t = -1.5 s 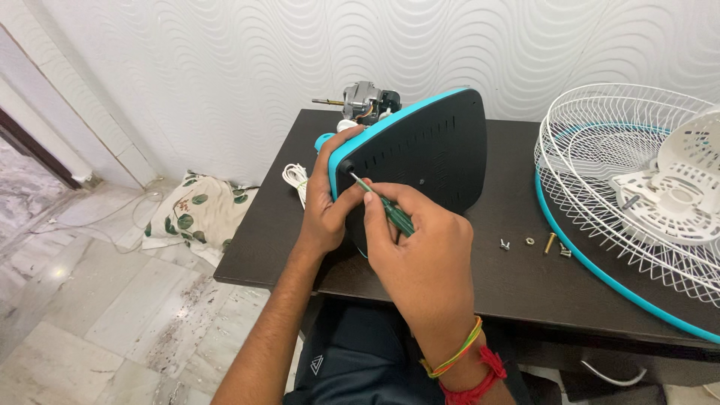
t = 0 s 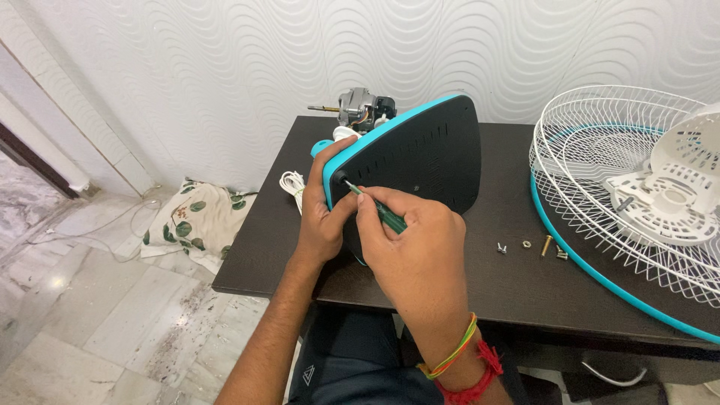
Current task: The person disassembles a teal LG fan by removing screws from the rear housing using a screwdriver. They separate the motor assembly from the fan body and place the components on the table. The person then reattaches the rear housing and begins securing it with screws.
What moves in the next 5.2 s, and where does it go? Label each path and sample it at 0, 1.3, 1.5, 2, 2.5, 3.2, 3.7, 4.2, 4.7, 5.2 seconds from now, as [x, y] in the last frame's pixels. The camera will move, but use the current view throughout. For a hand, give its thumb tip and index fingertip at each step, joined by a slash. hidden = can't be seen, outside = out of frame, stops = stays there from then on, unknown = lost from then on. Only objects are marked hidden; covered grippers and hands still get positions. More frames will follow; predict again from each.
green-handled screwdriver: [378, 209] [391, 196] [390, 197] [385, 197] [385, 192] [364, 190] [385, 203] [379, 201] [392, 209] [365, 189]
right hand: [362, 197]/[358, 190] [378, 187]/[372, 204] [367, 185]/[372, 193] [366, 191]/[371, 194] [367, 186]/[365, 196] [362, 203]/[371, 205] [386, 200]/[369, 214] [382, 196]/[363, 221] [370, 198]/[364, 201] [362, 197]/[377, 214]

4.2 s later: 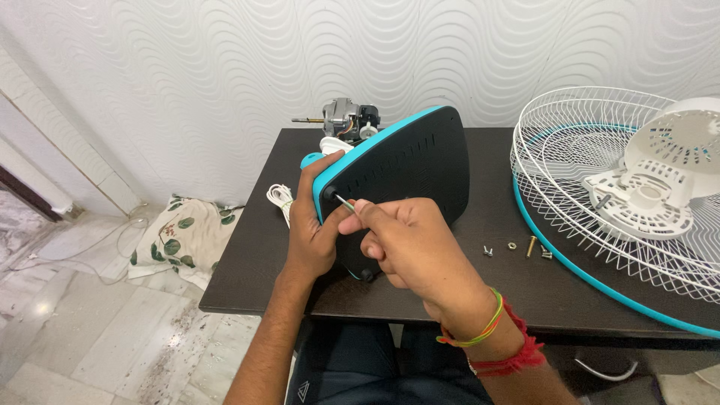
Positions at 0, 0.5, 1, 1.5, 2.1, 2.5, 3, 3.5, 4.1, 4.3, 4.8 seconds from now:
green-handled screwdriver: [360, 211] [373, 219] [344, 200] [340, 201] [372, 219] [341, 196] [339, 199] [338, 202] [338, 200] [373, 201] [349, 201]
teal and black fan base with motor: [394, 175] [393, 174] [393, 174] [391, 172] [390, 172] [393, 154] [392, 174] [390, 170] [392, 173] [398, 165] [400, 166]
right hand: [362, 206]/[345, 232] [350, 210]/[346, 212] [342, 209]/[358, 224] [347, 218]/[358, 217] [353, 198]/[340, 220] [345, 199]/[345, 211] [347, 226]/[355, 216] [343, 204]/[350, 231] [341, 210]/[360, 211] [334, 214]/[359, 218] [339, 202]/[339, 188]

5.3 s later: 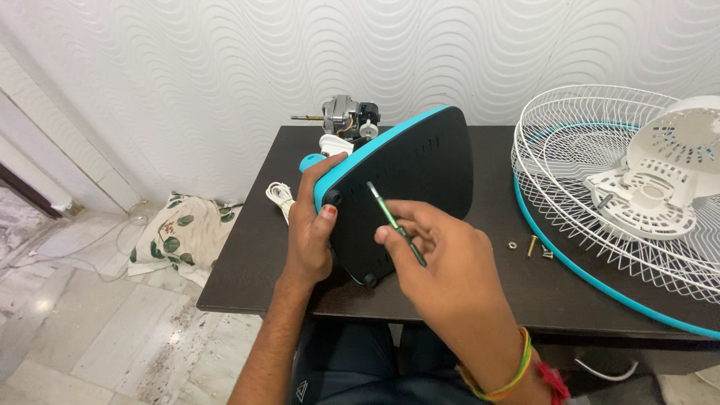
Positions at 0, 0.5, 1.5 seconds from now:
green-handled screwdriver: [396, 224] [385, 235] [382, 226]
left hand: [330, 205]/[340, 159] [336, 211]/[342, 163] [361, 211]/[348, 163]
right hand: [379, 232]/[381, 205] [368, 230]/[366, 225] [358, 214]/[357, 216]

